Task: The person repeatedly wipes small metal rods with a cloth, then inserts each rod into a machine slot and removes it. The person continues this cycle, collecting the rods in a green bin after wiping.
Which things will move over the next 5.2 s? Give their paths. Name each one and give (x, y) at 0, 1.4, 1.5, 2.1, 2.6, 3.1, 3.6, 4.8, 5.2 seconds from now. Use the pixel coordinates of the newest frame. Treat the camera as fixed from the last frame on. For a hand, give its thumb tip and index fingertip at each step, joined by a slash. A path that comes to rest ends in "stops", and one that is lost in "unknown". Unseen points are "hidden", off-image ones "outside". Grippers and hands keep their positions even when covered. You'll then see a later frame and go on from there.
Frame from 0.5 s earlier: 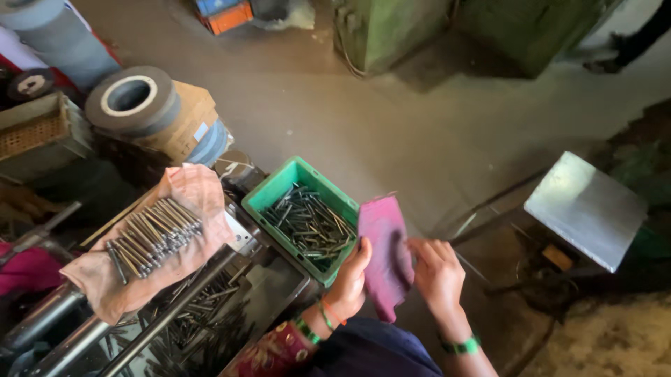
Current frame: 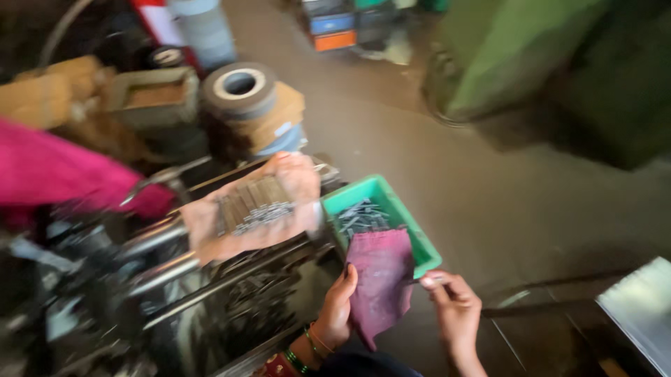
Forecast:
maroon wiping cloth: (379, 281) outside outside outside outside outside outside outside outside
small metal rod: (414, 281) (9, 264) (1, 268) outside outside outside outside outside outside
left hand: (352, 265)/(367, 257) outside outside outside outside outside outside outside outside
right hand: (430, 279)/(429, 274) (32, 255)/(26, 252) (13, 257)/(11, 256) outside outside outside outside outside outside

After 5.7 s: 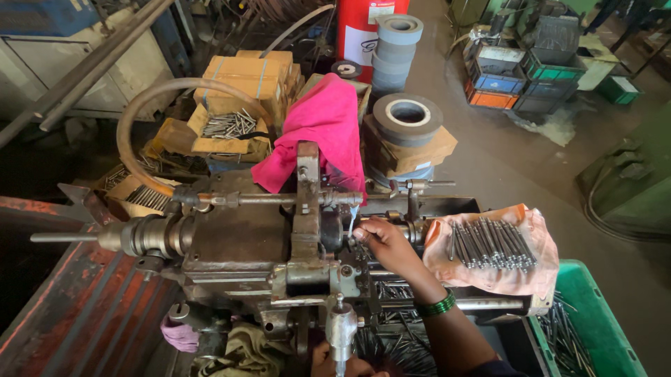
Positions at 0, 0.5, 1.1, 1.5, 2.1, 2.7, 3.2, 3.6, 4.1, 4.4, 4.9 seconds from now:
maroon wiping cloth: (386, 369) (384, 367) (382, 367) (382, 370) outside outside outside outside outside outside outside
small metal rod: hidden hidden hidden hidden (369, 222) (364, 236) (349, 230) (348, 230) (346, 241) (346, 245) hidden
left hand: outside/(377, 374) (381, 375)/(375, 369) (381, 373)/(377, 366) (382, 376)/(378, 369) outside/(375, 371) outside outside outside outside outside outside
right hand: (355, 233)/(365, 238) (353, 232)/(361, 234) (353, 231)/(361, 233) (353, 233)/(360, 235) (372, 236)/(373, 238) (386, 233)/(376, 228) (372, 240)/(352, 227) (374, 252)/(353, 230) (372, 268)/(353, 244) (378, 273)/(357, 252) (456, 314)/(450, 300)

